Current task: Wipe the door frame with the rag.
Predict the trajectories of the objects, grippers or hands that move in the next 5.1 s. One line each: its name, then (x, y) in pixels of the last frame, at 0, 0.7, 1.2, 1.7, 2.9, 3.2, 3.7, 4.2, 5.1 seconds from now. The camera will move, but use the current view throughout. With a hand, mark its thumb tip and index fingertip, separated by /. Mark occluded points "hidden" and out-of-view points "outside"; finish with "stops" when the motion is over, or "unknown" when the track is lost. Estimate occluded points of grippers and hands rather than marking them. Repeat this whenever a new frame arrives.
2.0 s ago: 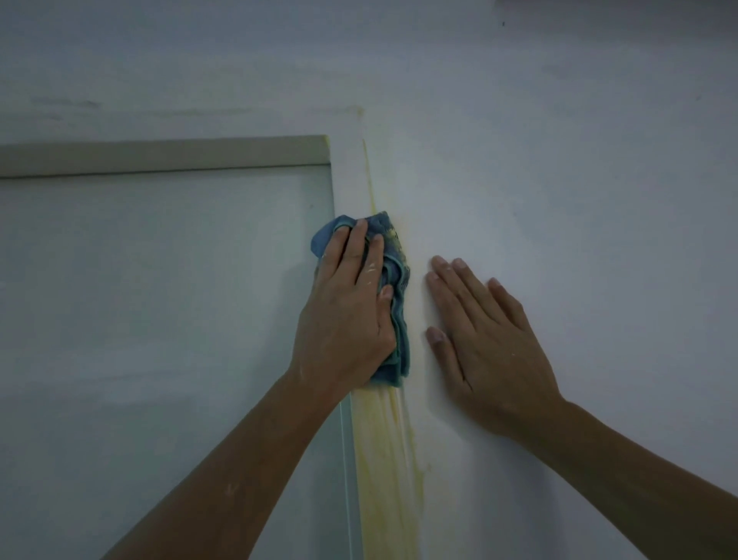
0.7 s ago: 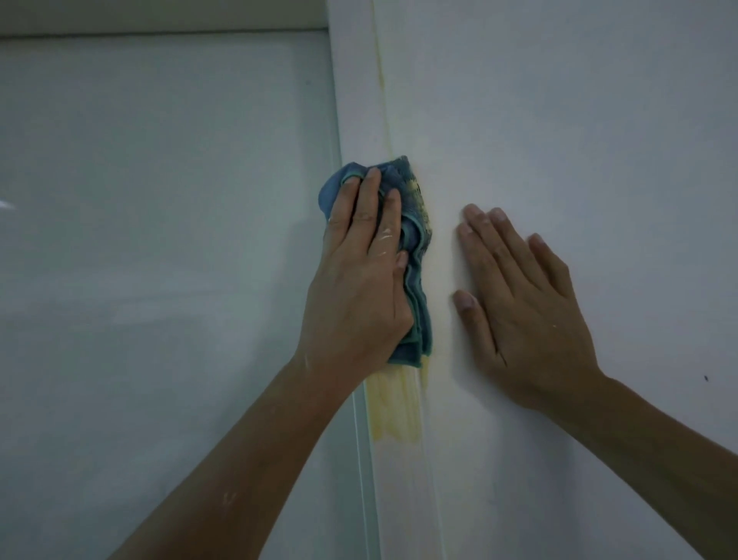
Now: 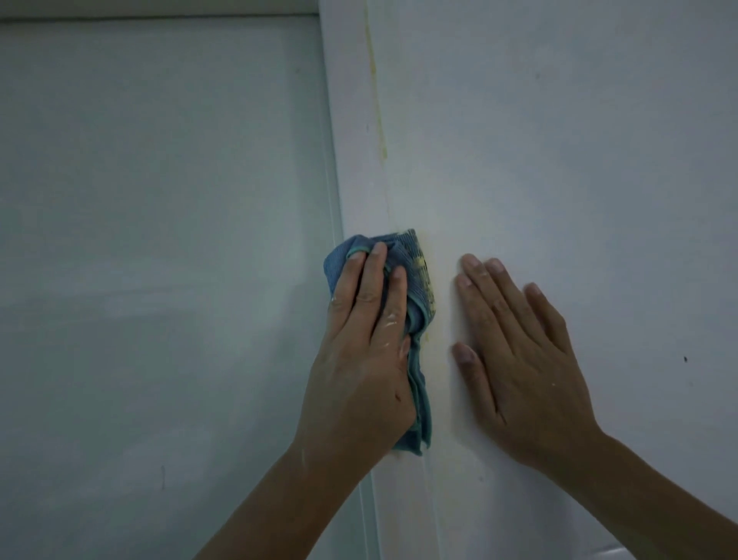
blue cleaning rag: (401, 323) (409, 398) (390, 253) (416, 419) (396, 339) (376, 206) (397, 359) (391, 311) (384, 255)
left hand: (396, 325)/(391, 266) (397, 406)/(403, 346) (377, 261)/(374, 202) (405, 412)/(405, 342) (393, 342)/(366, 283) (377, 215)/(349, 154) (412, 364)/(379, 287) (412, 313)/(370, 232) (385, 296)/(344, 211)
right hand: (464, 339)/(469, 275) (467, 363)/(474, 297) (476, 343)/(478, 280) (472, 396)/(475, 330) (471, 382)/(465, 322) (465, 341)/(462, 281) (463, 334)/(455, 274) (456, 301)/(454, 240) (456, 269)/(447, 221)

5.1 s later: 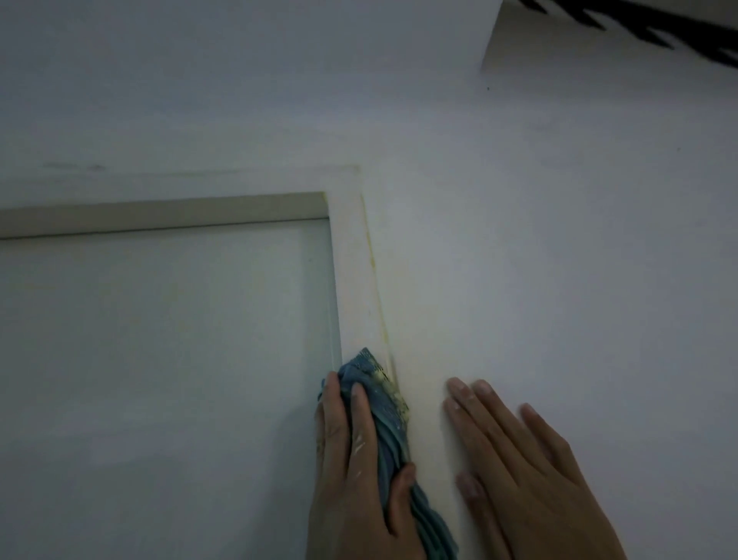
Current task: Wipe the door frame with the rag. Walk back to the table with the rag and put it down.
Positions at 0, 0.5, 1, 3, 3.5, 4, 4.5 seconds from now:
blue cleaning rag: (389, 450) (368, 282) (355, 215) hidden hidden hidden hidden
left hand: (392, 500)/(346, 404) (367, 282)/(353, 227) (360, 223)/(342, 175) unknown
right hand: (467, 463)/(451, 401) (439, 341)/(427, 302) (425, 289)/(416, 255) unknown

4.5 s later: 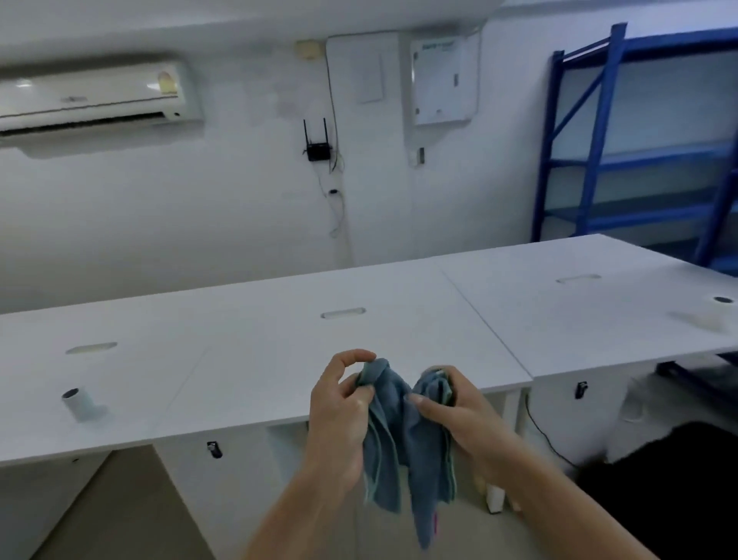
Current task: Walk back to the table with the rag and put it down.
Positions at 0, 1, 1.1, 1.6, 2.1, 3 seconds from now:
blue cleaning rag: (408, 436) (445, 316) (452, 316) (450, 306) (455, 336) (463, 357)
left hand: (367, 392)/(379, 359) (466, 311)/(443, 293) (454, 298)/(445, 288) (447, 294)/(439, 283) (433, 325)/(442, 323) (455, 364)/(452, 346)
right hand: (409, 401)/(418, 391) (450, 283)/(442, 292) (458, 284)/(451, 291) (453, 281)/(452, 289) (471, 314)/(473, 324) (474, 355)/(467, 341)

